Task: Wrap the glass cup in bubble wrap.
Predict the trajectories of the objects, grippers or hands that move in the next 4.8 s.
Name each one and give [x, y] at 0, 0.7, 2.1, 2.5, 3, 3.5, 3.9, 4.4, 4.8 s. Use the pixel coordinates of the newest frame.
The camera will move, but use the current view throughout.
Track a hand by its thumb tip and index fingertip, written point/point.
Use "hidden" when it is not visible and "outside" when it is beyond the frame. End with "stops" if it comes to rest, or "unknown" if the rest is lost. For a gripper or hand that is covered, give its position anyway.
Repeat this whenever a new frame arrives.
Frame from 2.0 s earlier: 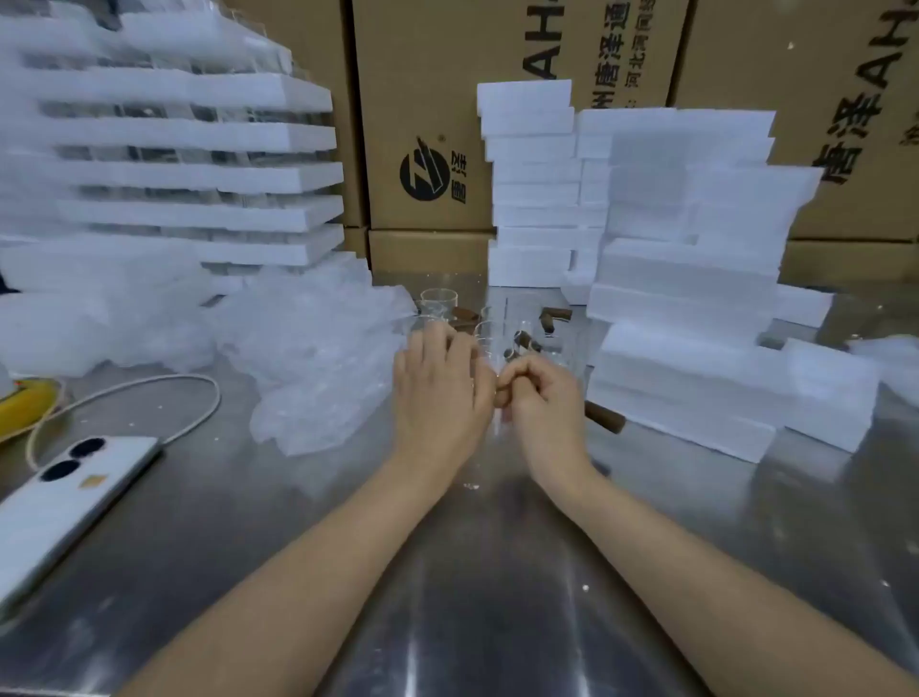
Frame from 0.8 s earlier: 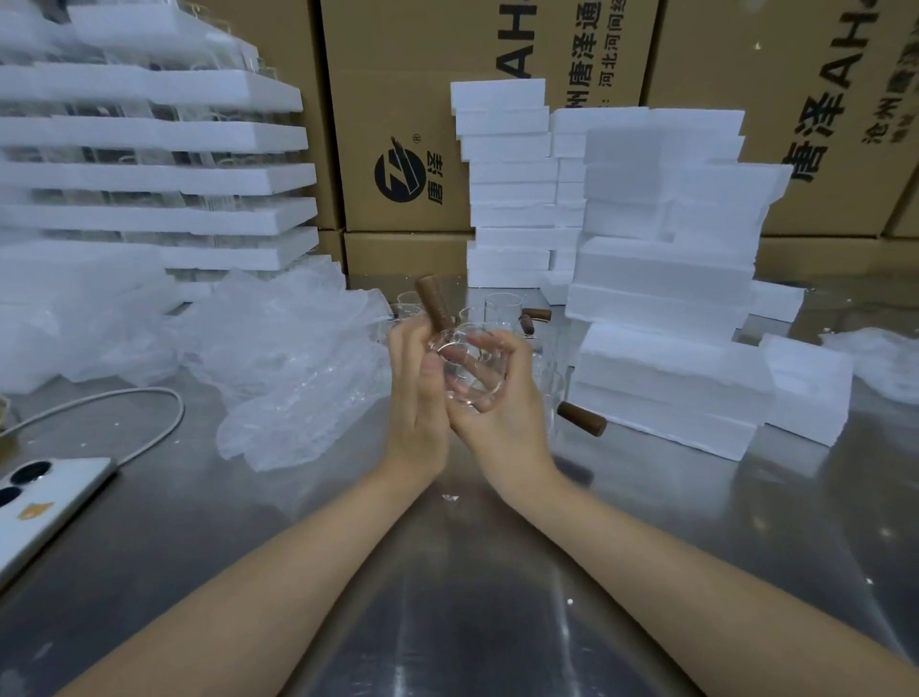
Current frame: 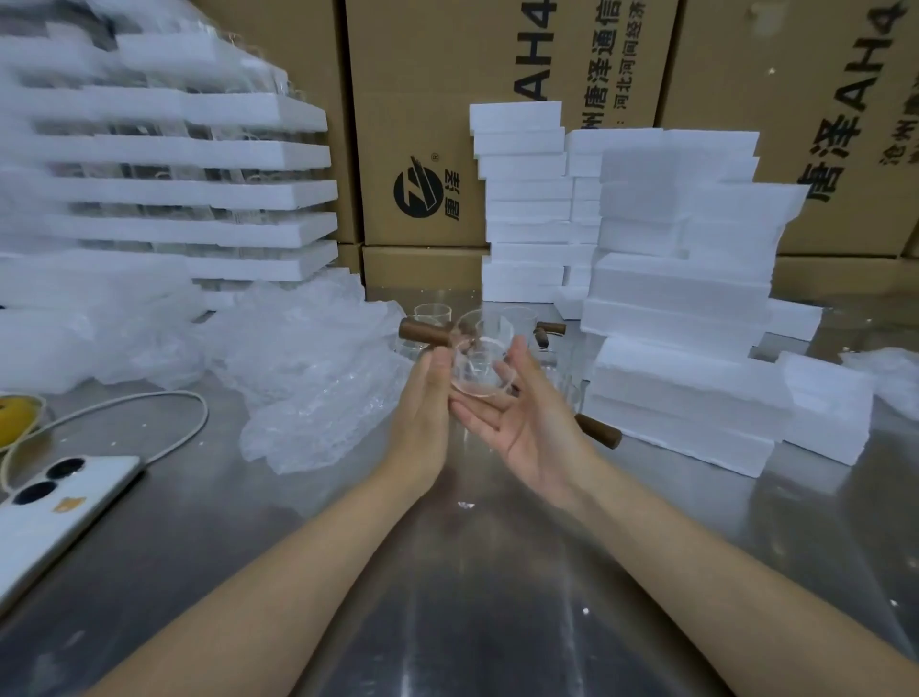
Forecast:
glass cup with wooden handle: [481, 354] [488, 357] [490, 338] [483, 340] [484, 341] [489, 337] [440, 322] [467, 342] [477, 339]
left hand: [440, 345]/[475, 341] [465, 356]/[493, 358] [479, 348]/[491, 330] [478, 357]/[475, 337] [453, 340]/[476, 337] [480, 355]/[483, 330] [419, 333]/[449, 328] [440, 352]/[477, 350] [373, 373]/[356, 362]
right hand: [512, 340]/[476, 349] [526, 334]/[456, 366] [490, 360]/[519, 318] [503, 352]/[511, 332] [494, 355]/[510, 321] [494, 350]/[515, 328] [504, 352]/[515, 333] [519, 348]/[523, 332] [536, 345]/[539, 334]

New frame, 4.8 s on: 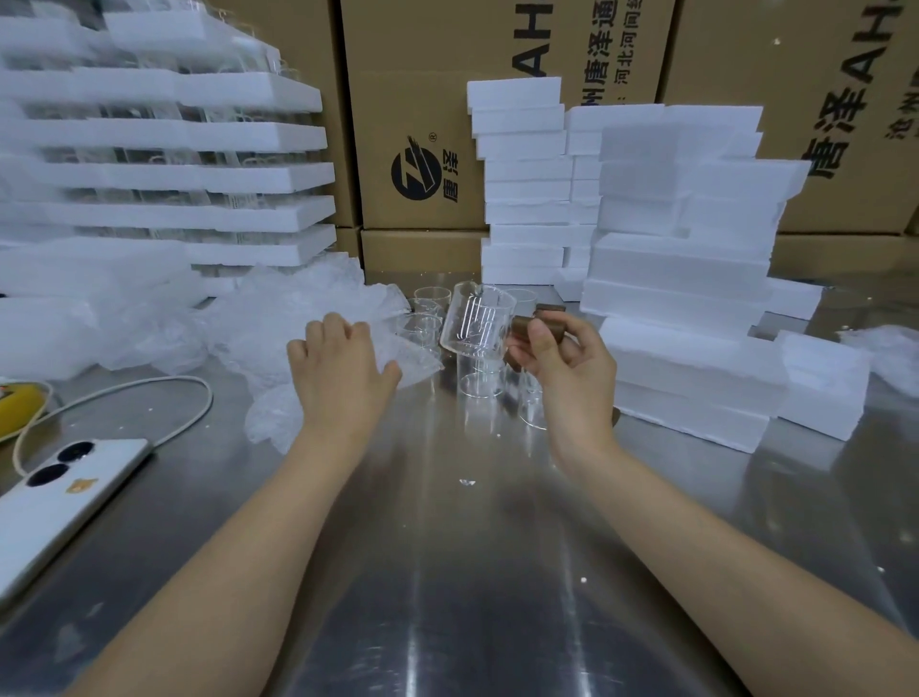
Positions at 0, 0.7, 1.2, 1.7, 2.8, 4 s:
glass cup with wooden handle: [477, 320] [505, 306] [541, 293] [534, 316] [519, 323] [475, 358]
bubble wrap sheet: [339, 377] [414, 384] [412, 364] [417, 400] [432, 359] [453, 349]
bubble wrap sheet: hidden hidden [384, 472] [410, 464] [395, 461] [395, 461]
left hand: [374, 355]/[357, 345] [403, 347]/[404, 330] [340, 318]/[355, 317] [475, 413]/[464, 373] [386, 358]/[421, 332] [455, 320]/[438, 354]
right hand: [535, 325]/[538, 315] [567, 308]/[565, 310] [607, 304]/[597, 309] [602, 297]/[594, 316] [588, 304]/[572, 314] [513, 334]/[519, 352]

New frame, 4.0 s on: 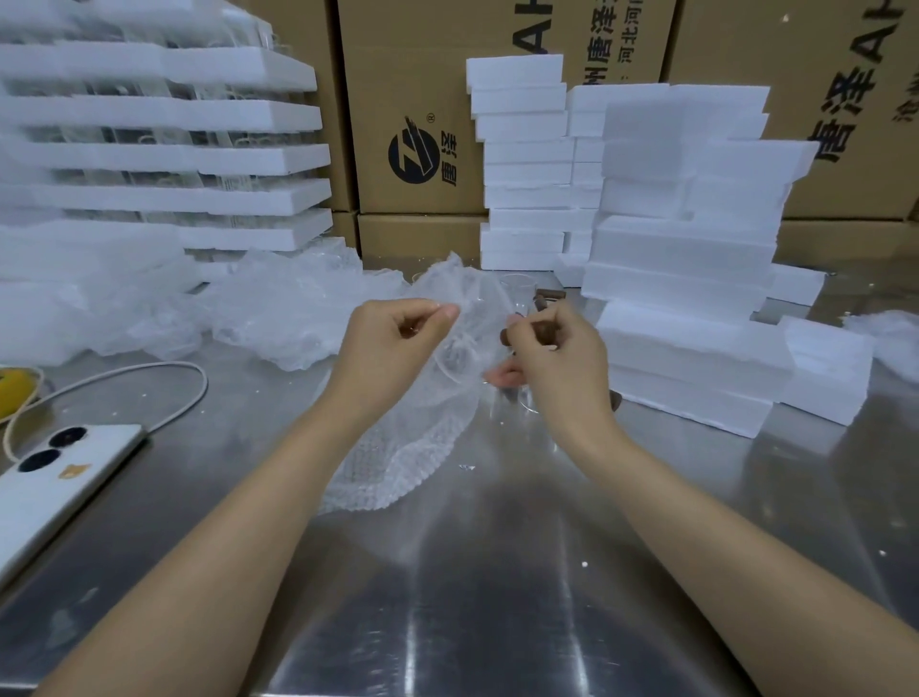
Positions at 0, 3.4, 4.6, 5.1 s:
glass cup with wooden handle: [475, 342] [438, 323] [479, 339] [484, 341]
bubble wrap sheet: [452, 331] [457, 317] [479, 336] [479, 338]
left hand: [455, 302]/[437, 337] [446, 302]/[408, 301] [519, 366]/[484, 307] [514, 353]/[508, 313]
right hand: [514, 317]/[519, 336] [514, 323]/[500, 301] [510, 294]/[483, 348] [513, 347]/[517, 330]

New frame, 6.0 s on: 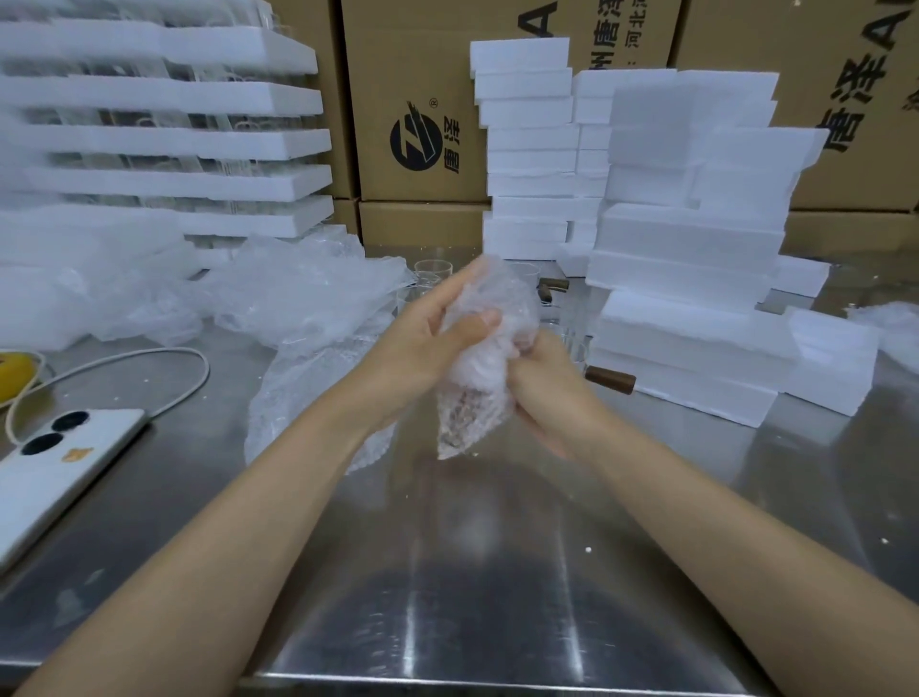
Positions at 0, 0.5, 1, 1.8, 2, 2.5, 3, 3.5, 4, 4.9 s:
glass cup with wooden handle: [485, 345] [499, 345] [492, 341] [486, 354] [480, 351] [489, 337] [460, 330] [461, 321] [476, 314] [450, 340]
bubble wrap sheet: [484, 349] [498, 351] [492, 344] [486, 357] [480, 354] [489, 334] [460, 327] [461, 320] [466, 309] [444, 325]
left hand: [506, 309]/[500, 262] [493, 332]/[504, 274] [482, 319]/[470, 352] [489, 321]/[486, 325] [457, 325]/[456, 354] [489, 329]/[482, 282] [439, 308]/[441, 342] [439, 307]/[434, 300] [461, 306]/[453, 295] [411, 322]/[430, 343]
right hand: [473, 356]/[452, 332] [512, 334]/[499, 294] [511, 309]/[491, 299] [511, 330]/[489, 329] [497, 340]/[482, 305] [506, 321]/[495, 302] [460, 332]/[470, 293] [454, 344]/[479, 280] [460, 341]/[489, 297] [448, 362]/[467, 331]

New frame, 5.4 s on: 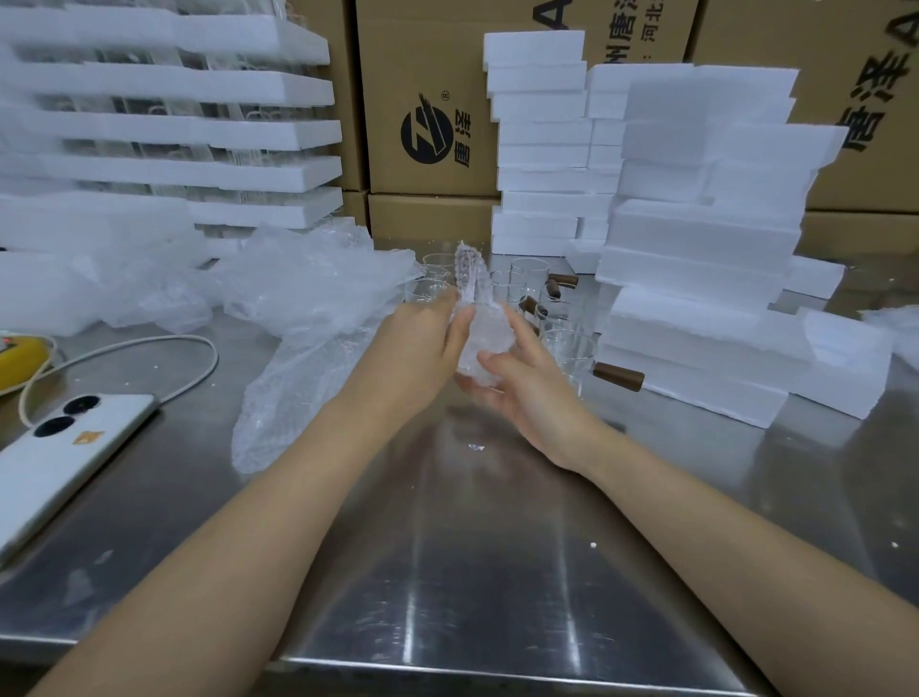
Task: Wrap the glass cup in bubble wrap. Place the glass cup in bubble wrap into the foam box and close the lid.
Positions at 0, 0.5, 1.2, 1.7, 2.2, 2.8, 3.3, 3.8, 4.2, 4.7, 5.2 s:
glass cup with wooden handle: [484, 339] [484, 333] [490, 342] [488, 354] [488, 349] [476, 361] [487, 357] [473, 335] [443, 347] [427, 359] [426, 358]
bubble wrap sheet: [481, 326] [483, 320] [488, 328] [485, 338] [486, 332] [475, 337] [485, 335] [468, 325] [443, 347] [430, 360] [429, 359]
white foam box base: [708, 332] [708, 332] [708, 332] [708, 332] [708, 332] [708, 332] [708, 332] [708, 332] [708, 332] [707, 336] [609, 234]
left hand: [469, 302]/[457, 325] [461, 307]/[465, 293] [478, 309]/[463, 302] [474, 320]/[463, 338] [477, 318]/[493, 285] [448, 341]/[460, 364] [491, 346]/[500, 341] [459, 316]/[477, 309] [419, 320]/[423, 344] [398, 338]/[405, 363] [418, 319]/[402, 312]
right hand: [476, 353]/[477, 302] [478, 344]/[473, 285] [478, 345]/[487, 293] [490, 360]/[479, 310] [496, 360]/[491, 307] [473, 337]/[469, 310] [505, 345]/[481, 335] [484, 339]/[484, 302] [614, 305]/[597, 253] [641, 345]/[643, 295] [607, 219]/[662, 163]

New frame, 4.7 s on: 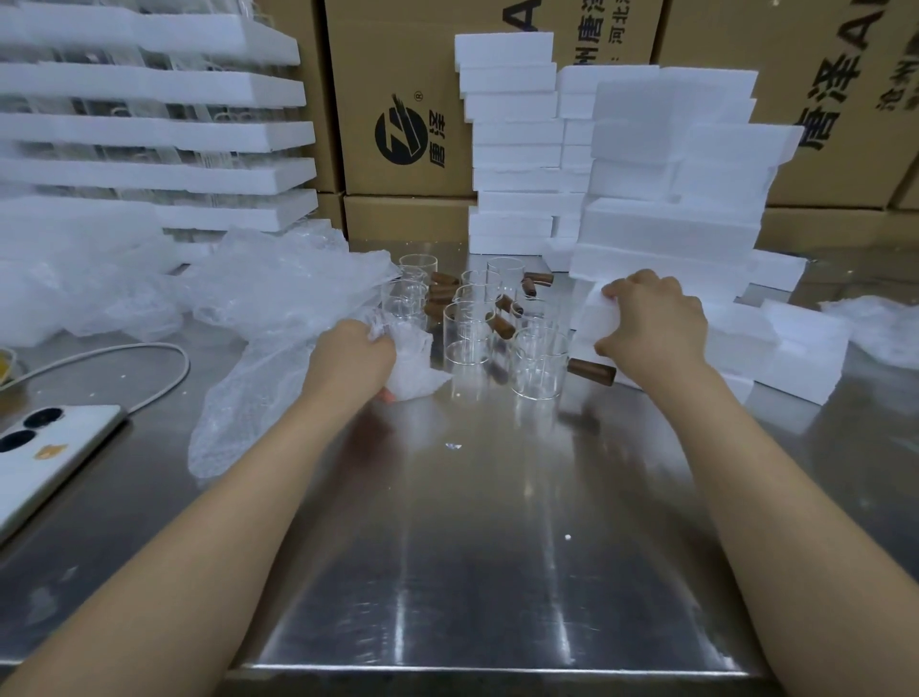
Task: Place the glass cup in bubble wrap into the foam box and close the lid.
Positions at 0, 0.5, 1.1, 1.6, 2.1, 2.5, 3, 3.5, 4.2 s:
glass cup with wooden handle: [404, 359] [402, 358] [398, 357] [377, 280] [403, 317] [434, 340] [440, 353] [430, 351] [425, 356]
bubble wrap sheet: [406, 361] [405, 360] [410, 360] [377, 274] [406, 310] [434, 332] [440, 343] [430, 345] [425, 350]
bubble wrap sheet: [261, 401] [261, 401] [261, 401] [261, 401] [187, 438] [195, 432] stops
white foam box base: [675, 329] [572, 232] [494, 358] [424, 409] [418, 394] [397, 378] [391, 377] [393, 382] [392, 397]
left hand: [374, 340]/[381, 364] [393, 320]/[377, 313] [391, 347]/[382, 358] [368, 281]/[367, 288] [398, 316]/[407, 319] [451, 342]/[447, 336] [459, 347]/[457, 358] [445, 337]/[422, 318] [450, 364]/[425, 331]
right hand: [613, 340]/[615, 291] [571, 217]/[623, 162] [530, 274]/[524, 266] [459, 410]/[431, 383] [505, 377]/[476, 381] [449, 411]/[466, 364] [457, 409]/[463, 366] [457, 412]/[461, 366] [438, 419]/[450, 308]

